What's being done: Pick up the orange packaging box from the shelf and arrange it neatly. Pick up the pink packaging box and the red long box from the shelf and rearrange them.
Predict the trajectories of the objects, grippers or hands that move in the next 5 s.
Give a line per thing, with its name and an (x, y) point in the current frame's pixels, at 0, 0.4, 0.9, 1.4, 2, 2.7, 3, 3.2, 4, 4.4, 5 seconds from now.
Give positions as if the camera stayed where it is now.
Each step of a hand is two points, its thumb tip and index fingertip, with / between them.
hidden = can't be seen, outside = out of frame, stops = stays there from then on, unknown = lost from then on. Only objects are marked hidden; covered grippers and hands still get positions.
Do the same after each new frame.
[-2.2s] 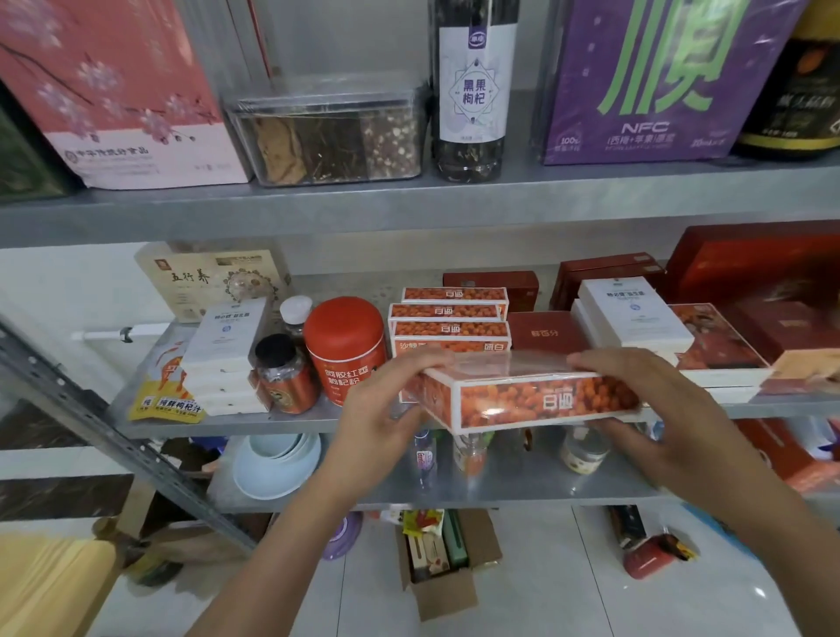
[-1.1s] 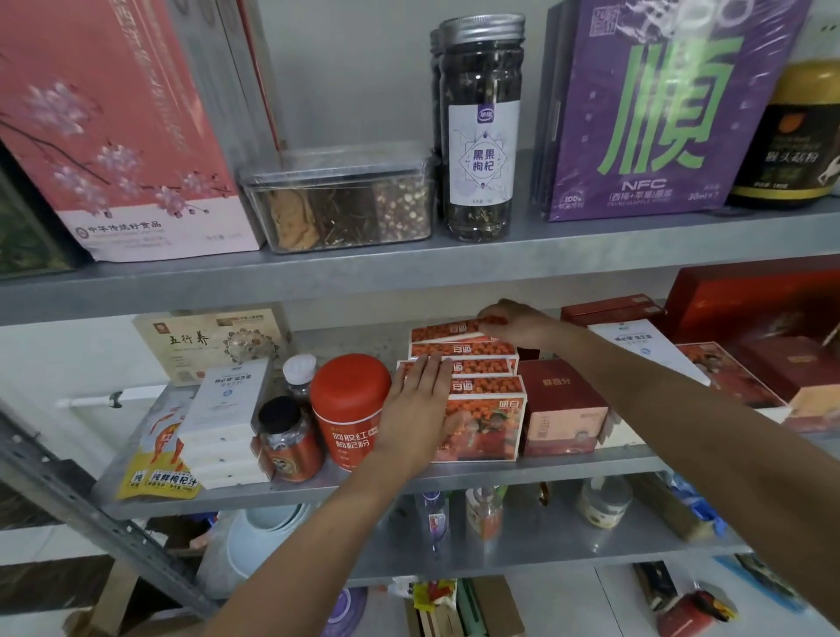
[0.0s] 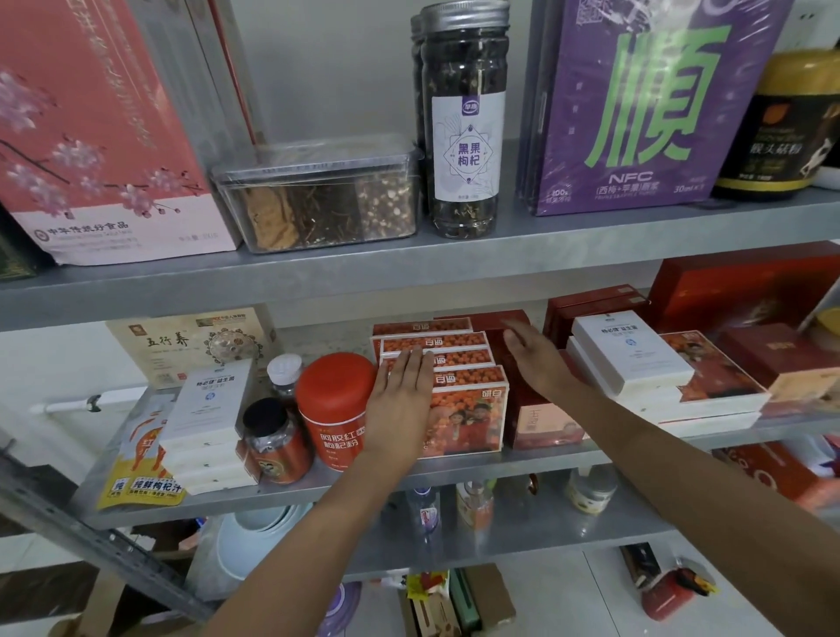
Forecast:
pink and dark red box: (542, 407) (553, 403) (576, 428) (618, 463) (647, 514) (631, 524) (647, 526) (640, 530) (651, 536) (683, 547) (662, 535)
left hand: (448, 399)/(426, 344) (446, 400)/(425, 342) (450, 408)/(431, 347) (484, 421)/(470, 372) (538, 469)/(527, 447) (577, 509)/(527, 442) (569, 505)/(556, 473) (565, 496)/(559, 478) (551, 476)/(550, 467) (603, 500)/(528, 443) (543, 461)/(573, 491)
right hand: (506, 332)/(504, 322) (516, 425)/(523, 355) (539, 444)/(524, 360) (554, 471)/(550, 375) (635, 438)/(604, 392) (603, 504)/(577, 479) (665, 519)/(594, 493) (632, 528)/(625, 473) (610, 513)/(587, 489) (656, 486)/(638, 443) (643, 473)/(587, 494)

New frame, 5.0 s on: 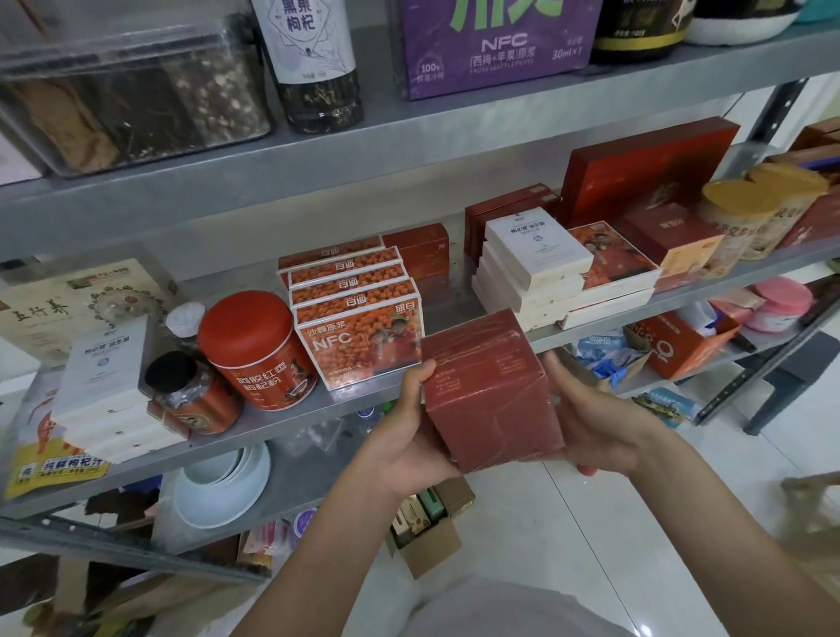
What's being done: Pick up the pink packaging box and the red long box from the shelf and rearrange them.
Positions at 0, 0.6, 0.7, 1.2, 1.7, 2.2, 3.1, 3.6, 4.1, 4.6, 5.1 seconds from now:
pink and dark red box: (491, 391) (501, 366) (503, 365) (508, 323) (468, 309) (461, 285) (455, 305) (451, 304) (463, 300) stops
left hand: (448, 360)/(484, 383) (509, 378)/(454, 314) (504, 393)/(458, 324) (508, 386)/(466, 276) (480, 369)/(442, 261) (379, 309)/(352, 254) (348, 349)/(345, 285) (364, 346)/(347, 284) (347, 247)/(327, 225) (351, 244)/(330, 250) (349, 255)/(331, 236)
right hand: (539, 353)/(498, 383) (512, 374)/(536, 331) (509, 381)/(541, 330) (526, 376)/(515, 261) (498, 357)/(462, 248) (485, 338)/(469, 231) (464, 328)/(446, 267) (478, 327)/(448, 269) (454, 251)/(427, 234) (431, 259)/(418, 219) (433, 251)/(425, 214)

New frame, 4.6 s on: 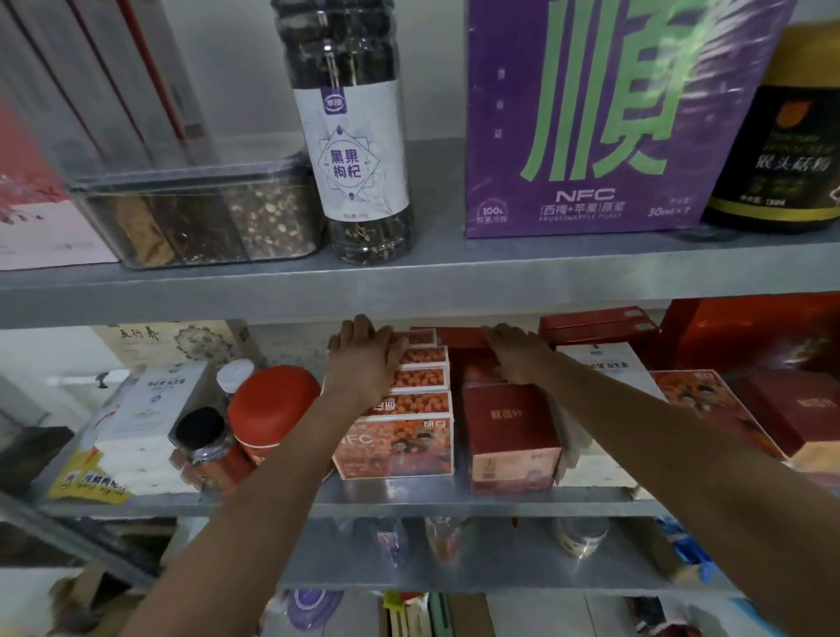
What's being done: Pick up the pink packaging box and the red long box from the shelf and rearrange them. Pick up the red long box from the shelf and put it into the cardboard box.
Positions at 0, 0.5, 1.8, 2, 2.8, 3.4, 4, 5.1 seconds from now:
long red box: (462, 347) (462, 347) (431, 384) (398, 431) (472, 571) outside outside outside
left hand: (401, 340)/(383, 337) (397, 350)/(387, 324) (401, 415)/(364, 352) (351, 420)/(346, 368) (393, 515)/(397, 462) outside/(456, 521) (363, 586)/(423, 535) (391, 538)/(425, 513)
right hand: (488, 367)/(484, 320) (492, 359)/(493, 317) (508, 405)/(538, 334) (488, 428)/(517, 356) (596, 532)/(566, 513) (660, 608)/(618, 568) outside/(644, 612) outside/(601, 592)

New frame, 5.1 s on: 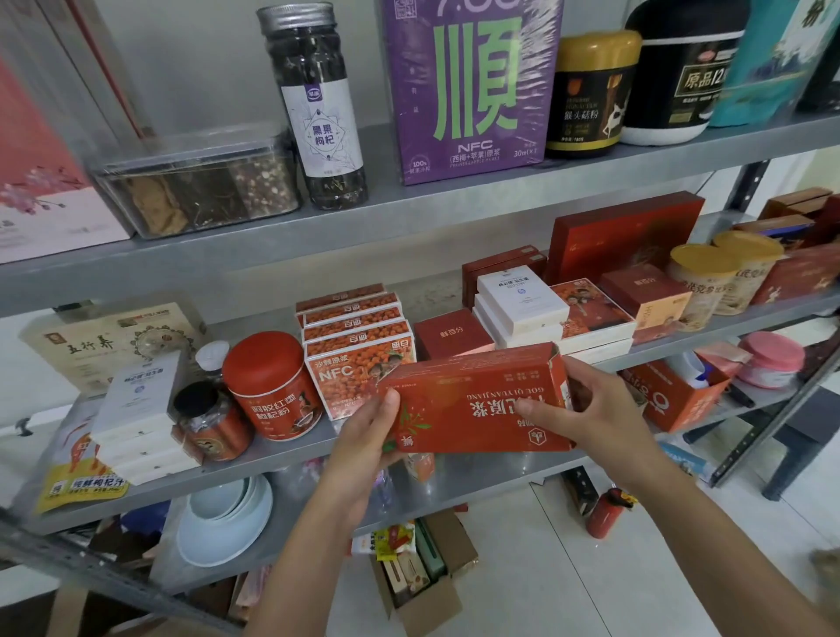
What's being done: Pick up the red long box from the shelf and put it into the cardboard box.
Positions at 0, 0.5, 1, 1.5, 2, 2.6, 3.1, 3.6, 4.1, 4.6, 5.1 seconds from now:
long red box: (475, 401) (476, 421) (505, 399) (605, 416) (792, 442) outside outside outside outside outside outside
left hand: (394, 389)/(411, 387) (415, 391)/(434, 391) (434, 392)/(440, 368) (538, 401)/(548, 409) (753, 463)/(712, 456) outside outside outside outside outside outside
right hand: (518, 401)/(525, 370) (523, 457)/(505, 372) (588, 421)/(578, 352) (690, 419)/(677, 380) outside outside outside outside outside outside outside

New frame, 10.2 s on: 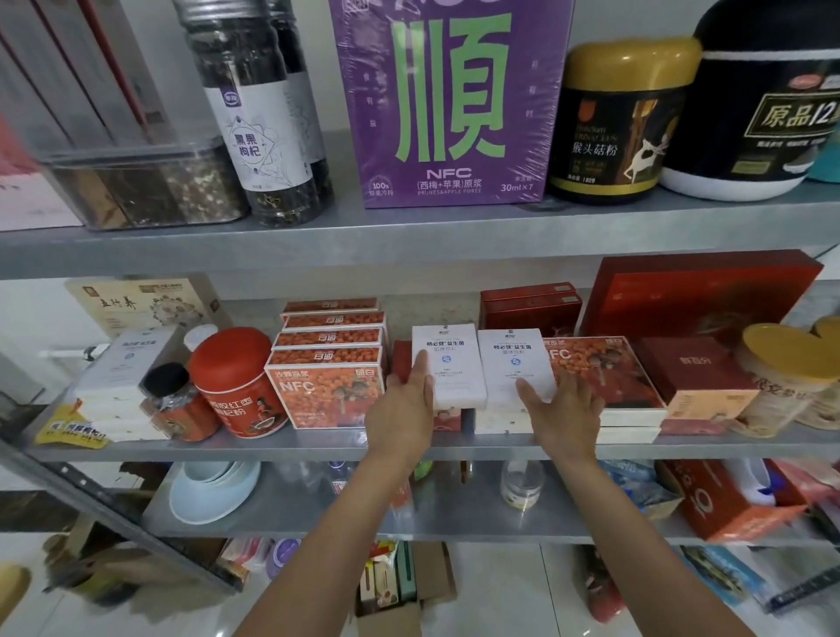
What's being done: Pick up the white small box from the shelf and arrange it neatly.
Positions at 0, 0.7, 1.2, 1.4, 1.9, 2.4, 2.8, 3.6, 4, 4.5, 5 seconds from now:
small white box: (514, 365) (533, 363) (514, 358) (542, 376) (543, 362) (551, 392) (511, 367) (428, 351) (427, 344) stops
small white box: (504, 410) (504, 410) (504, 410) (504, 410) (504, 410) (504, 410) (504, 410) (504, 410) (504, 410) (536, 381) (555, 373)
left hand: (429, 371)/(420, 343) (461, 388)/(438, 346) (479, 370)/(478, 335) (490, 371)/(499, 340) (496, 374)/(507, 376) (565, 455)/(511, 375) (501, 396)/(512, 388) (430, 374)/(389, 342) (419, 374)/(421, 337) (456, 382)/(432, 340) (500, 383)/(509, 350)
right hand: (519, 381)/(561, 372) (538, 376)/(555, 370) (558, 367)/(545, 374) (547, 383)/(538, 375) (584, 367)/(556, 348) (557, 373)/(568, 361) (521, 382)/(527, 358) (429, 382)/(438, 348) (477, 415)/(501, 356) (530, 429)/(540, 372) (544, 428)/(580, 361)

